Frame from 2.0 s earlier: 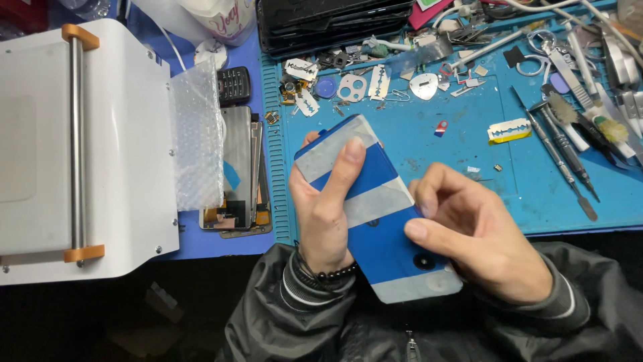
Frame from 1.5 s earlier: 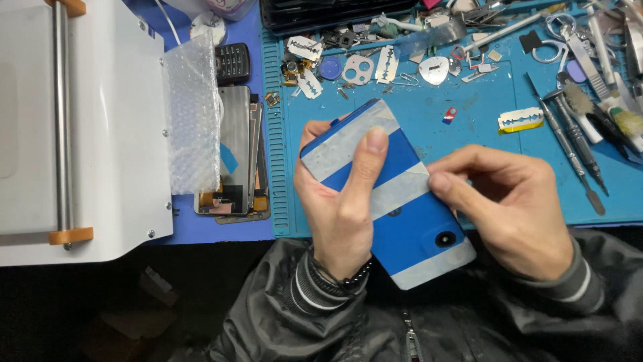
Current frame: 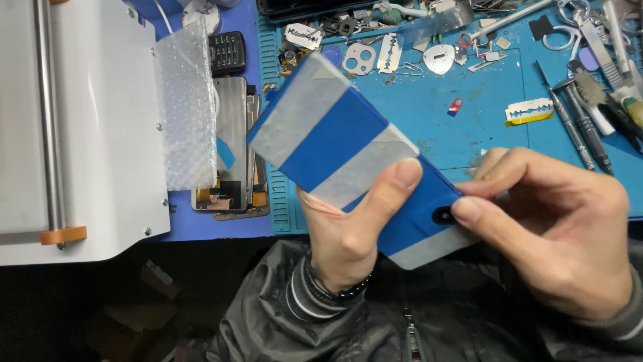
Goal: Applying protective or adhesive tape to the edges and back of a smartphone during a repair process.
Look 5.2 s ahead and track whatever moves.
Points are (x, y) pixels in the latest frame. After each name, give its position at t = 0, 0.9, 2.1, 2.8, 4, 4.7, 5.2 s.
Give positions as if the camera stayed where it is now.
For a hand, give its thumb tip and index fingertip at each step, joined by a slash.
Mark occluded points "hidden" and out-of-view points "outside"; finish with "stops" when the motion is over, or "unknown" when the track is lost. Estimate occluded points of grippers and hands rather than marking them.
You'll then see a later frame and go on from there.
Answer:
blue smartphone with tape strips: (364, 164) (364, 155) (345, 164) (357, 150) (406, 172) (392, 181) (350, 165)
left hand: (406, 174)/(389, 164) (398, 157)/(390, 162) (392, 166)/(376, 164) (366, 137)/(353, 111) (427, 166)/(424, 154) (427, 192)/(413, 176) (383, 173)/(361, 158)
right hand: (461, 214)/(467, 208) (454, 195)/(460, 173) (453, 184)/(462, 178) (481, 176)/(470, 162) (448, 146)/(470, 186) (450, 187)/(525, 218) (467, 217)/(467, 215)

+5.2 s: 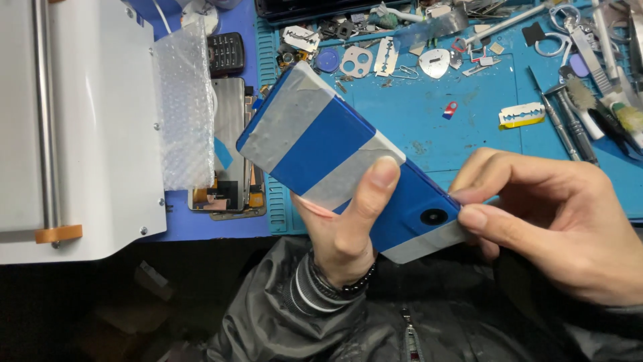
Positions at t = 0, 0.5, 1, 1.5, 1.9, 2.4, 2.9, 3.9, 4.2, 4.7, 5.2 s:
blue smartphone with tape strips: (352, 166) (337, 155) (481, 184) (413, 188) (416, 199) (388, 184) (390, 177) (389, 177) (387, 177) (388, 176) (392, 173)
left hand: (385, 173)/(363, 159) (345, 145)/(327, 124) (378, 244)/(414, 220) (402, 139)/(382, 140) (426, 157)/(390, 154) (371, 131)/(352, 125) (390, 140)/(358, 134) (399, 143)/(360, 136) (406, 147)/(357, 133) (407, 146)/(360, 135) (410, 138)/(363, 125)
right hand: (466, 219)/(467, 216) (500, 184)/(463, 180) (561, 104)/(551, 81) (471, 170)/(462, 148) (455, 182)/(477, 201) (451, 204)/(444, 184) (438, 178)/(447, 176) (436, 169)/(449, 170) (434, 168)/(446, 167) (428, 147)/(436, 141) (431, 151)/(440, 143)

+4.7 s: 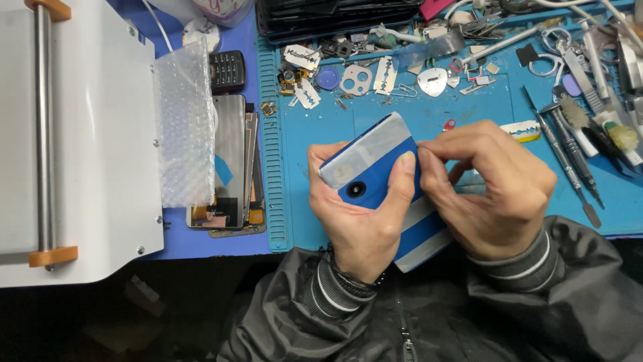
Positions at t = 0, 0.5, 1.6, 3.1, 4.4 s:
blue smartphone with tape strips: (388, 192) (392, 189) (391, 183) (395, 196) (407, 198)
left hand: (407, 164)/(360, 153) (409, 156)/(363, 144) (410, 155)/(359, 140) (417, 174)/(364, 153) (433, 181)/(376, 162)
right hand: (425, 164)/(433, 158) (428, 168)/(438, 161) (432, 162)/(442, 157) (445, 207)/(431, 189) (437, 169)/(440, 184)

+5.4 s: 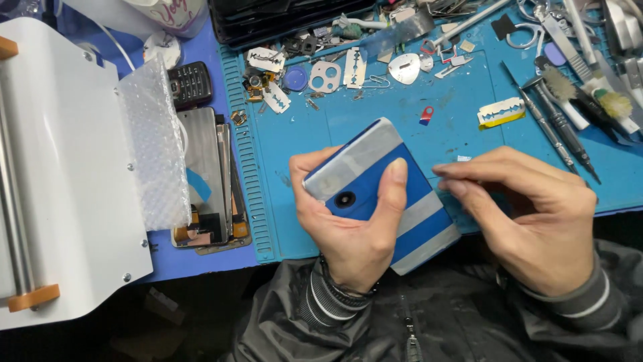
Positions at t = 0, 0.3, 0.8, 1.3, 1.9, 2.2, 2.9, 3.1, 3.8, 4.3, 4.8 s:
right hand: (452, 194)/(445, 179) (436, 190)/(442, 177) (421, 169)/(432, 163) (425, 167)/(434, 162) (425, 163)/(437, 157) (421, 157)/(435, 154) (422, 169)/(436, 161) (413, 144)/(426, 140) (434, 186)/(444, 181) (425, 174)/(435, 169) (430, 178)/(438, 173)

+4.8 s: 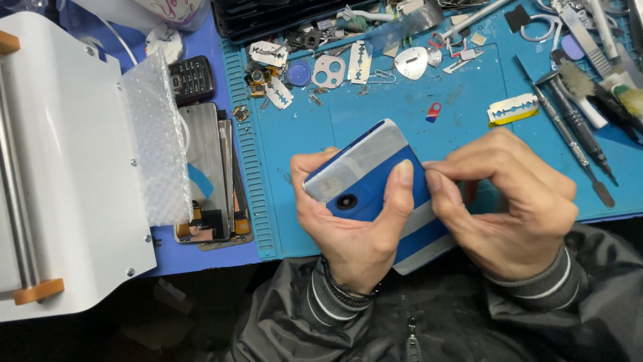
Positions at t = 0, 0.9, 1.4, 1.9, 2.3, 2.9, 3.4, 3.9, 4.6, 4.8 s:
blue smartphone with tape strips: (382, 197) (386, 198) (382, 197) (385, 197) (383, 196) (384, 195) (390, 200) (385, 200) (392, 214) (395, 213)
left hand: (407, 179)/(342, 158) (410, 177)/(347, 157) (408, 177)/(348, 158) (407, 175)/(347, 156) (406, 176)/(345, 156) (407, 174)/(346, 155) (406, 174)/(358, 157) (388, 170)/(354, 160) (381, 168)/(359, 160) (382, 170)/(362, 161)
right hand: (435, 180)/(444, 175) (444, 195)/(454, 187) (446, 197)/(455, 190) (437, 181)/(445, 175) (431, 174)/(439, 167) (432, 160)/(441, 155) (427, 178)/(440, 189) (425, 189)/(429, 189) (480, 104)/(464, 108) (444, 142)/(437, 117)

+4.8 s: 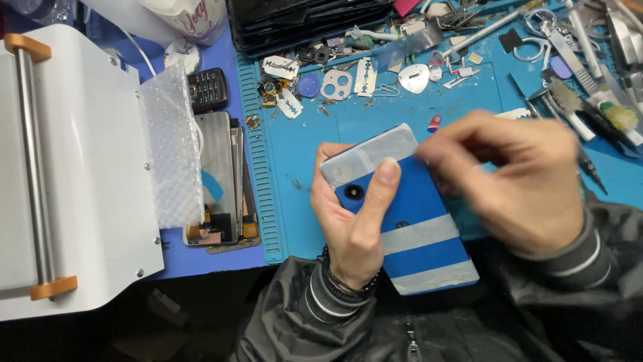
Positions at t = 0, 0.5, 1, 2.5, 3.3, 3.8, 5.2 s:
blue smartphone with tape strips: (399, 210) (385, 213) (379, 164) (354, 173) (333, 165) (322, 148) (301, 161)
left hand: (388, 170)/(369, 162) (350, 153)/(360, 145) (394, 164)/(380, 139) (373, 168)/(354, 154) (345, 156)/(330, 134) (335, 143)/(323, 131) (331, 167)/(308, 163)
right hand: (444, 147)/(438, 125) (465, 201)/(452, 191) (460, 220)/(447, 196) (424, 198)/(428, 201) (438, 220)/(429, 187) (416, 205)/(438, 156) (431, 198)/(415, 165)

